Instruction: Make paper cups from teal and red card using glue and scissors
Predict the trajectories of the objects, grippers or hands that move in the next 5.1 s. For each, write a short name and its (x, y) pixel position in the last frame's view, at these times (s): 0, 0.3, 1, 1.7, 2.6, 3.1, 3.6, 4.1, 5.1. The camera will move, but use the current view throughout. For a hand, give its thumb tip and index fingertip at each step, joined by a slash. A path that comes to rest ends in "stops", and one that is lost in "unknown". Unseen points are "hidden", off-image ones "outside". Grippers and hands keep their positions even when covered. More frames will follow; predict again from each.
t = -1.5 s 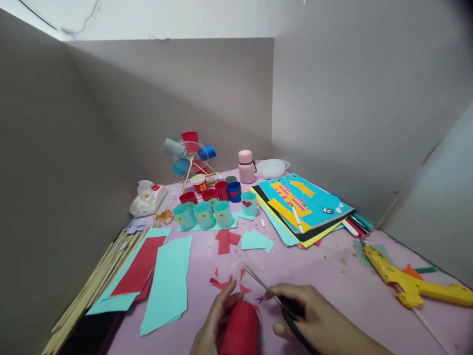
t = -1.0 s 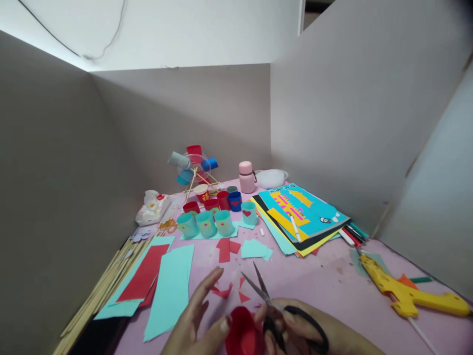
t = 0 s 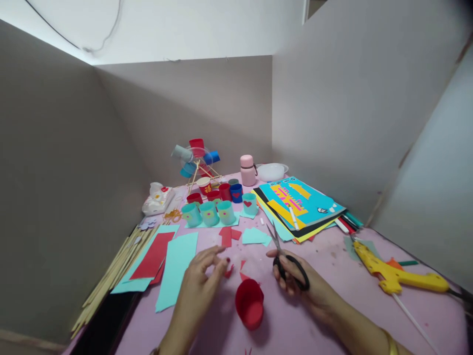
red paper cup: (250, 303) (250, 303) (284, 250) (283, 247) (273, 263) (250, 288) (244, 296) (233, 295) (235, 295)
black-handled scissors: (281, 256) (277, 266) (305, 240) (305, 242) (292, 253) (285, 259) (267, 284) (270, 277) (269, 286)
red paper scraps: (221, 273) (221, 273) (221, 273) (243, 280) (254, 269) (261, 262) stops
left hand: (228, 263)/(231, 263) (230, 264)/(235, 256) (253, 309)/(249, 272) (242, 287)/(223, 262) (263, 296)/(236, 252) (242, 278)/(239, 258) (236, 270)/(234, 259) (226, 268)/(245, 271) (232, 270)/(257, 273)
right hand: (278, 254)/(269, 257) (265, 277)/(265, 264) (287, 249)/(291, 243) (293, 238)/(292, 241) (282, 253)/(281, 255) (276, 259)/(271, 258) (256, 298)/(254, 285) (264, 295)/(259, 273) (265, 305)/(262, 288)

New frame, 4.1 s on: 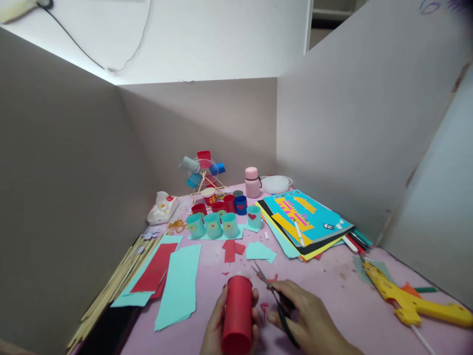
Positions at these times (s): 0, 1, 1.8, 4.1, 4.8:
red paper cup: (238, 315) (240, 316) (235, 318) (264, 305) (259, 294)
black-handled scissors: (276, 297) (276, 307) (282, 305) (284, 287) (286, 293)
left hand: (231, 284)/(250, 289) (237, 286)/(263, 292) (230, 285)/(245, 285) (240, 294)/(243, 273) (239, 293)/(245, 276)
right hand: (270, 317)/(264, 291) (272, 329)/(268, 308) (270, 327)/(264, 300) (276, 304)/(269, 298) (279, 301)/(276, 302)

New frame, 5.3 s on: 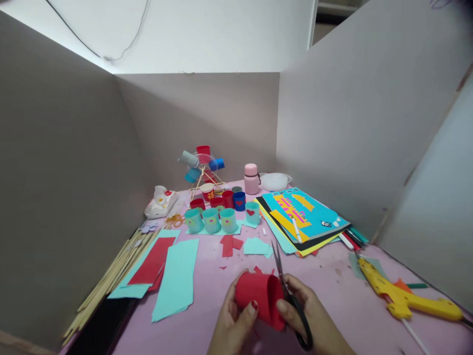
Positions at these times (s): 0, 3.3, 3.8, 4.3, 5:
red paper cup: (260, 299) hidden hidden hidden (252, 320)
black-handled scissors: (285, 288) (272, 308) (274, 304) stops
right hand: (275, 303)/(269, 295) (266, 334)/(256, 320) (265, 327)/(265, 320) (261, 319)/(257, 300) (263, 338)/(257, 285)

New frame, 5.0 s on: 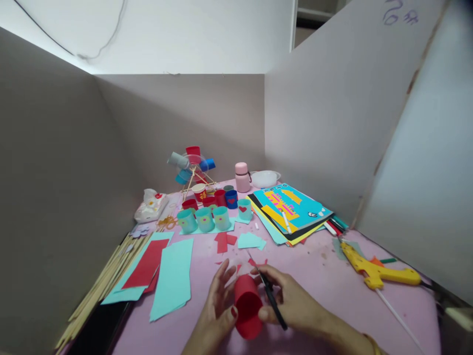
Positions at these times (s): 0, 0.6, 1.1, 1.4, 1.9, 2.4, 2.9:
red paper cup: (248, 306) (226, 298) (224, 299) stops
left hand: (231, 305)/(229, 263) (211, 299)/(216, 261) (204, 305)/(212, 261) (205, 303)/(212, 261) (204, 301)/(212, 261) (203, 295)/(212, 261) (205, 294)/(212, 261)
right hand: (258, 319)/(251, 275) (265, 313)/(259, 302) (264, 324)/(265, 314) (265, 322)/(270, 315) (267, 323)/(271, 317) (265, 322)/(268, 315) (267, 321)/(273, 317)

